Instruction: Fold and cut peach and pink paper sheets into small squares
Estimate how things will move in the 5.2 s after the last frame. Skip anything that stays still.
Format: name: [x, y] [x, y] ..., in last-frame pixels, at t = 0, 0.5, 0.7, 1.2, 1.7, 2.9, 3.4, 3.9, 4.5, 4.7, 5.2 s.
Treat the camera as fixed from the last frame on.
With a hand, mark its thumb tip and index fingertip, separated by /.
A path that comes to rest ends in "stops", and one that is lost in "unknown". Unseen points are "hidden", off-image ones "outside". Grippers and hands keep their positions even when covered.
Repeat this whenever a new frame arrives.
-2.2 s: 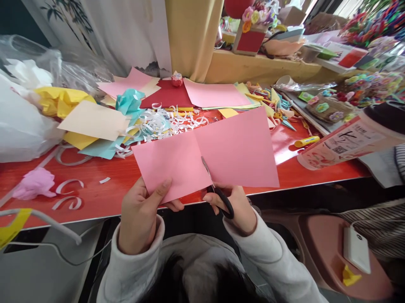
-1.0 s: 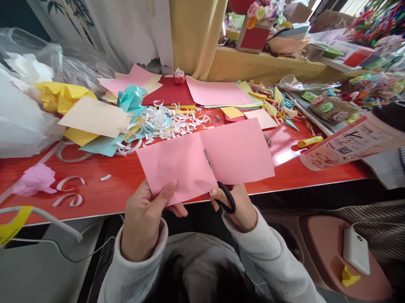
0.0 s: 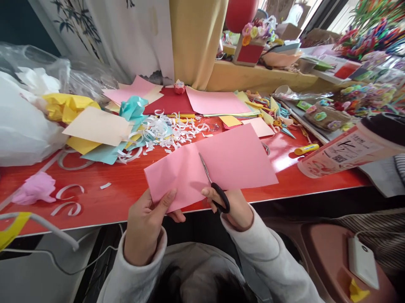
black-handled scissors: [214, 186] [217, 195] [219, 191] [218, 193] [219, 192] hidden [218, 191] [218, 190] [281, 214] [279, 214] [252, 231]
pink paper sheet: [206, 168] [206, 177] [208, 179] [205, 183] [204, 188] [204, 193] [204, 194] [203, 193] [194, 200] [193, 197] [194, 205]
left hand: [176, 191]/[176, 197] [187, 168]/[194, 149] [193, 170]/[205, 164] [193, 177]/[206, 166] [193, 179]/[204, 165] [193, 182]/[206, 165] [195, 184]/[207, 166] [194, 182]/[204, 162] [188, 197]/[188, 173] [181, 216]/[183, 190] [169, 218]/[182, 204]
right hand: [197, 188]/[215, 206] [201, 206]/[216, 209] [206, 202]/[219, 206] stops

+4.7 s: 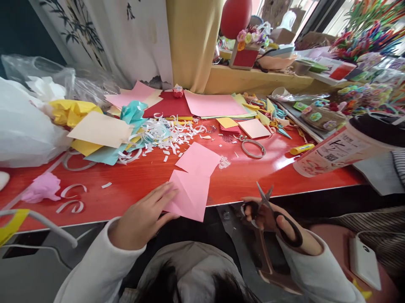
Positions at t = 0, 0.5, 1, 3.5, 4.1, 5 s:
black-handled scissors: [270, 210] [244, 227] [232, 220] [224, 200] [222, 196] [221, 194]
pink paper sheet: [189, 195] [189, 203] [170, 191] hidden [195, 158] [196, 164]
left hand: [177, 214]/[179, 189] [165, 215]/[178, 202] [153, 201]/[145, 191] unknown
right hand: [275, 217]/[245, 202] [231, 244]/[219, 221] [210, 217]/[214, 202] [206, 203]/[210, 208] [206, 201]/[213, 208] [203, 197]/[208, 201]

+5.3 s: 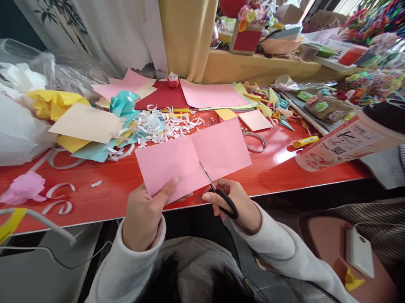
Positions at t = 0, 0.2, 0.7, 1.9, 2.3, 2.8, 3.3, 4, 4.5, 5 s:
black-handled scissors: [217, 191] [217, 190] [217, 187] [216, 182] [216, 180] [215, 177] [212, 176] [224, 211] [258, 164] [260, 158]
pink paper sheet: [192, 160] [192, 160] [188, 165] [181, 176] [181, 176] [183, 178] [182, 179] [151, 153] [205, 146] [209, 144]
left hand: [178, 180]/[173, 174] [179, 182]/[175, 175] [181, 183]/[180, 179] [187, 189]/[187, 190] [187, 187]/[189, 191] [187, 190]/[189, 197] [189, 192]/[191, 200] [161, 166]/[156, 166] [197, 153]/[197, 136] [202, 137]/[199, 130]
right hand: [201, 196]/[208, 196] [200, 196]/[207, 195] [200, 193]/[207, 193] [201, 188]/[209, 193] [200, 186]/[207, 189] [199, 183]/[206, 186] [197, 179]/[209, 185] [210, 226]/[215, 213] [251, 171]/[253, 160] [235, 146]/[237, 135]

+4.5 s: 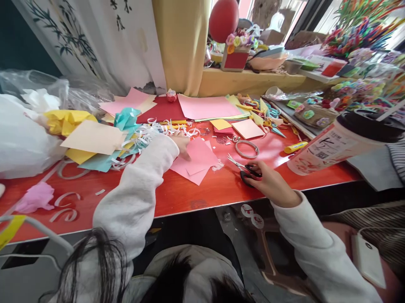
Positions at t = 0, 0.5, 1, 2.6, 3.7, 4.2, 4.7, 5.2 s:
black-handled scissors: [246, 170] [242, 164] [242, 164] [242, 164] [247, 178] [256, 200] [241, 195] [239, 192]
pink paper sheet: [199, 155] [203, 153] [214, 131] [247, 124] [248, 128] stops
pink paper half sheet: [191, 173] [191, 173] [191, 173] [195, 166] [192, 183] [192, 177] [214, 186] [212, 188]
pink paper square: [206, 149] [206, 149] [214, 137] [247, 128] hidden hidden hidden hidden
left hand: [193, 161]/[194, 145] [198, 146]/[195, 140] [205, 120]/[197, 120] [193, 169]/[185, 152] [201, 201]/[191, 180] [188, 186]/[189, 175] [204, 203]/[207, 183] [181, 192]/[182, 182]
right hand: [244, 177]/[246, 166] [227, 153]/[229, 143] [228, 128]/[227, 128] [253, 122]/[260, 115] [247, 185]/[247, 175] [240, 207]/[238, 187] [210, 196]/[220, 182] [213, 192]/[223, 179]

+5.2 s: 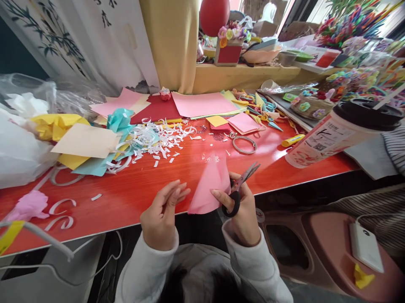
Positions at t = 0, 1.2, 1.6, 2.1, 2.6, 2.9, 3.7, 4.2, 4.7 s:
black-handled scissors: [236, 192] [253, 166] [214, 216] [211, 202] [209, 200] [210, 197] [209, 194] [206, 190] [205, 187]
pink paper half sheet: [210, 187] [182, 166] [178, 151] [186, 151] [184, 153] [183, 160] [188, 164] [185, 165] [182, 170]
left hand: [179, 193]/[180, 182] [161, 184]/[155, 177] [156, 180]/[149, 175] [161, 183]/[155, 179] [160, 182]/[155, 180] [163, 185]/[159, 180] [167, 187]/[163, 181] [166, 189]/[163, 183] [167, 191]/[166, 185]
right hand: [211, 191]/[222, 176] [242, 167]/[241, 157] [201, 232]/[194, 216] [193, 212]/[194, 204] [193, 208]/[202, 212] [193, 206]/[198, 207] [192, 201]/[197, 198] [190, 196]/[202, 196] [189, 193]/[200, 193]

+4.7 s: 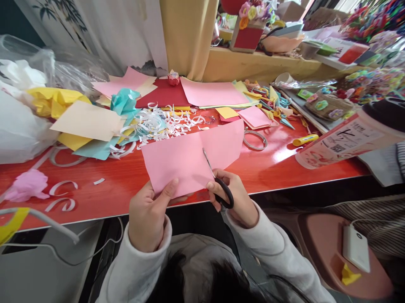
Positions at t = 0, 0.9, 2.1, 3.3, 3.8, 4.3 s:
black-handled scissors: [217, 180] [217, 175] [213, 168] [211, 184] [227, 204] [263, 161]
pink paper half sheet: [193, 160] [189, 165] [186, 170] [203, 141] [205, 158] [210, 133]
left hand: [177, 181]/[174, 174] [179, 186]/[176, 177] [179, 188]/[177, 181] [187, 142]/[183, 151] [199, 163]/[190, 149] [206, 137]/[202, 131]
right hand: [201, 185]/[211, 186] [200, 180]/[211, 180] [197, 168]/[206, 176] [186, 181]/[200, 186] [220, 216]/[226, 202] [258, 156]/[253, 152]

